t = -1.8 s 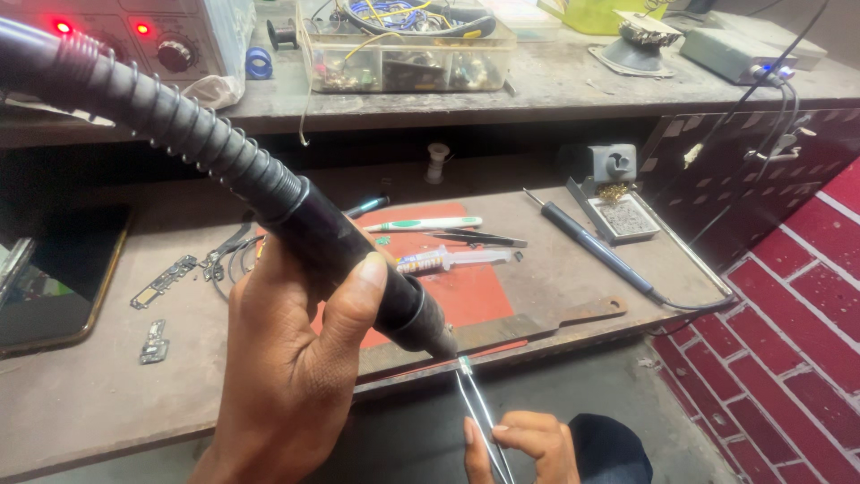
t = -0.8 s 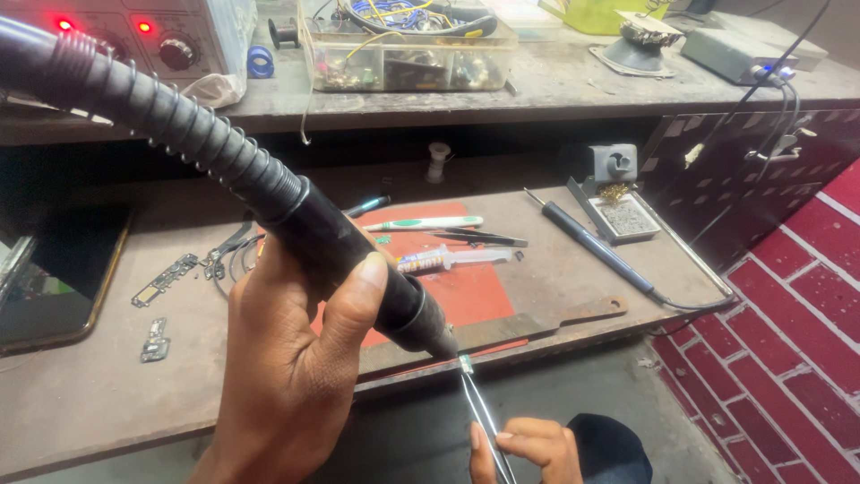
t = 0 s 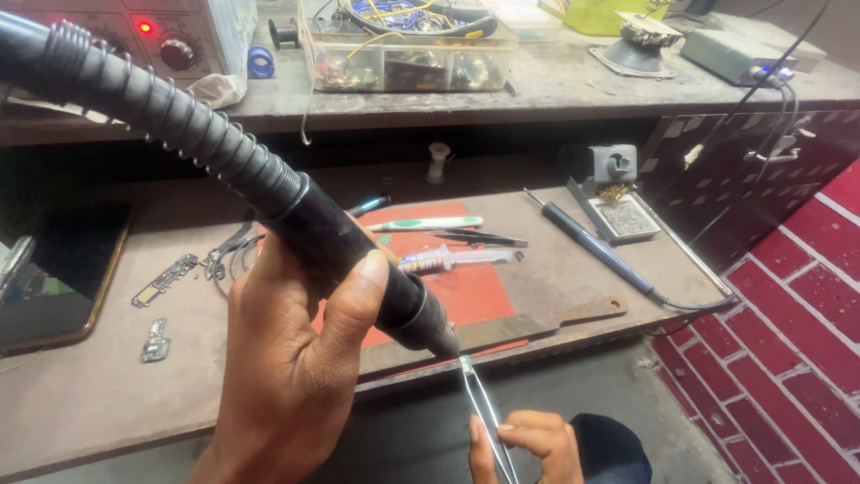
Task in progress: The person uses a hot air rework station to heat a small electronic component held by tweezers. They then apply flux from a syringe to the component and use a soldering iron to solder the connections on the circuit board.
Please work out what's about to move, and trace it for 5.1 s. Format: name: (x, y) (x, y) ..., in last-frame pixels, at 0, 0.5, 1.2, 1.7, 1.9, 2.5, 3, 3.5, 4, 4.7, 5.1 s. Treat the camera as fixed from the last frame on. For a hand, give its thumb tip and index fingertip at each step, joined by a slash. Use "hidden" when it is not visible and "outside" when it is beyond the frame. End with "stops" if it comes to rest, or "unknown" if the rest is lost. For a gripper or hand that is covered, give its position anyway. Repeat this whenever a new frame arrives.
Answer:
left hand: (373, 265)/(368, 256) (385, 266)/(379, 259) (383, 266)/(377, 258) (381, 263)/(376, 256) (383, 264)/(377, 255) (381, 264)/(375, 257) (381, 266)/(375, 258) (379, 265)/(374, 258) (377, 265)/(372, 258) (379, 265)/(374, 253) (349, 259)/(353, 243)

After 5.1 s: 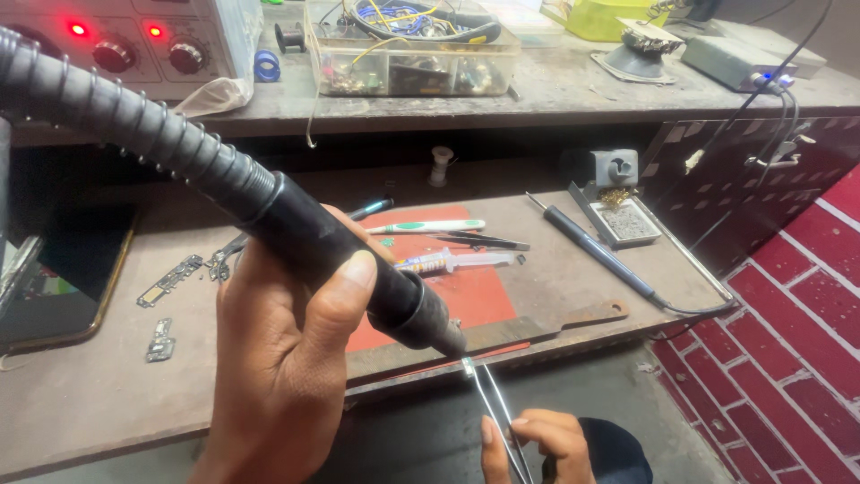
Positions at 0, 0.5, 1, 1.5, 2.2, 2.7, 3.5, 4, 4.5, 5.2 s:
black hot air gun handpiece: (343, 257) (313, 251) (232, 211) (69, 95) outside outside outside outside outside outside
silver metal tweezers: (503, 428) (511, 400) (501, 367) (410, 278) outside outside outside outside outside outside
left hand: (357, 262)/(361, 247) (310, 258)/(323, 243) (160, 213)/(195, 179) outside outside outside outside outside outside outside
right hand: (486, 420)/(525, 423) (490, 380)/(520, 378) (464, 320)/(483, 310) (351, 226)/(348, 172) outside outside outside outside outside outside

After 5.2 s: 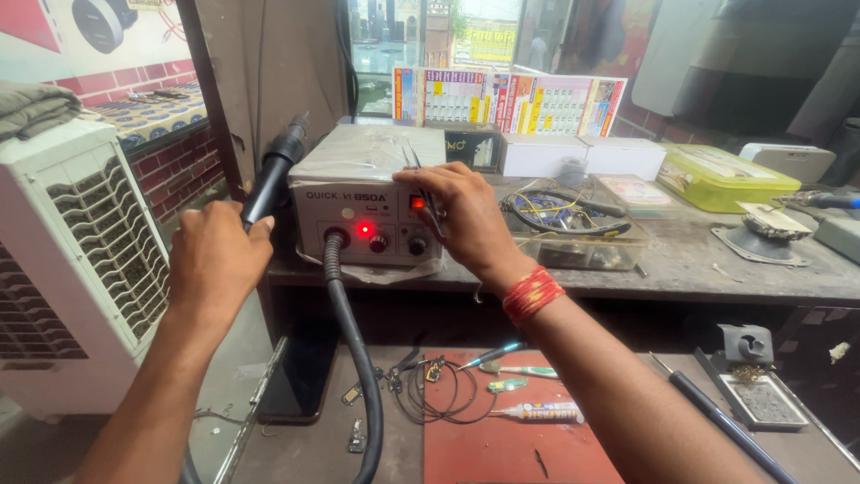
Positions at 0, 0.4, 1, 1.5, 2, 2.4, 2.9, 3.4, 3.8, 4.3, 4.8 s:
silver metal tweezers: (426, 195) (425, 198) (426, 200) (427, 201) (425, 205) (430, 208) (504, 250) (596, 309) (629, 367) (647, 419) (669, 478)
left hand: (270, 221)/(250, 223) (276, 226)/(253, 232) (281, 234)/(256, 238) (281, 250)/(254, 250) (290, 267)/(241, 222) (398, 283)/(383, 247) (494, 297)/(482, 269) (580, 346)/(572, 328) (615, 400)/(608, 370) (624, 448)/(622, 412) (601, 483)/(606, 464)
right hand: (419, 208)/(399, 172) (420, 205)/(398, 175) (418, 210)/(400, 176) (421, 208)/(401, 176) (418, 212)/(402, 178) (415, 225)/(407, 183) (474, 256)/(471, 209) (576, 316)/(566, 283) (610, 373)/(600, 342) (622, 417)/(610, 386) (635, 463)/(618, 435)

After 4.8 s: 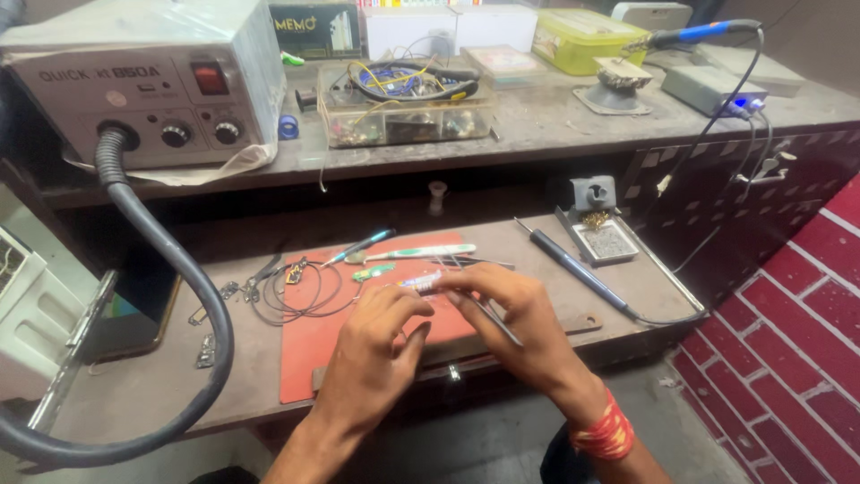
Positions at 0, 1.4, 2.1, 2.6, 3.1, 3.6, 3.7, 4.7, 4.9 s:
silver metal tweezers: (484, 308) (488, 334) (484, 323) (485, 322) (485, 319) (485, 316) (484, 316) (499, 256) (494, 257)
small circuit board with metal connector: (454, 372) (454, 372) (447, 336) hidden hidden hidden hidden (412, 206) (407, 197)
left hand: (429, 328)/(431, 310) (416, 368)/(458, 351) (438, 369)/(443, 363) (434, 363)/(437, 356) (437, 363)/(433, 359) (428, 351)/(424, 347) (429, 346)/(423, 336) (408, 238)/(419, 242) (405, 234)/(420, 238)
right hand: (455, 302)/(439, 281) (458, 347)/(439, 324) (459, 338)/(448, 308) (461, 336)/(452, 309) (459, 334)/(451, 309) (455, 330)/(446, 299) (455, 330)/(444, 297) (467, 252)/(463, 239) (464, 247)/(458, 236)

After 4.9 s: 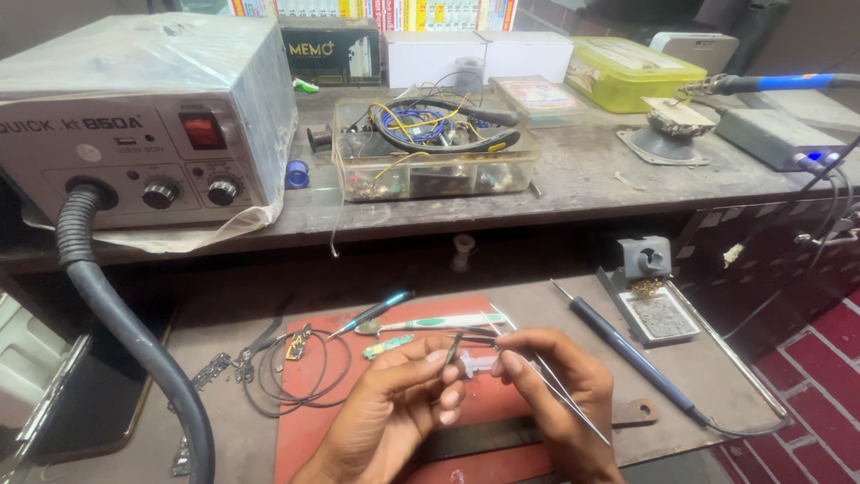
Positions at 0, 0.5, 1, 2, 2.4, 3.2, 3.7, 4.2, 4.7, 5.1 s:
silver metal tweezers: (548, 379) (547, 382) (549, 382) (538, 386) (530, 377) (525, 388) (524, 384) (526, 397) (526, 407) (529, 411)
small circuit board with metal connector: (453, 350) (444, 328) (439, 344) (441, 347) (436, 349) (427, 343) (428, 346) (435, 360) (433, 367) (441, 375)
left hand: (438, 354)/(456, 354) (436, 342)/(442, 334) (428, 355)/(395, 315) (421, 366)/(415, 351) (420, 363)/(410, 342) (405, 359)/(377, 325) (406, 360)/(375, 326) (411, 374)/(376, 332) (409, 379)/(381, 345) (416, 387)/(394, 359)
right hand: (509, 361)/(501, 344) (519, 361)/(525, 342) (523, 364)/(529, 342) (502, 371)/(506, 353) (494, 362)/(497, 345) (492, 368)/(494, 349) (491, 368)/(492, 349) (493, 382)/(495, 360) (495, 391)/(496, 371) (496, 395)/(497, 375)

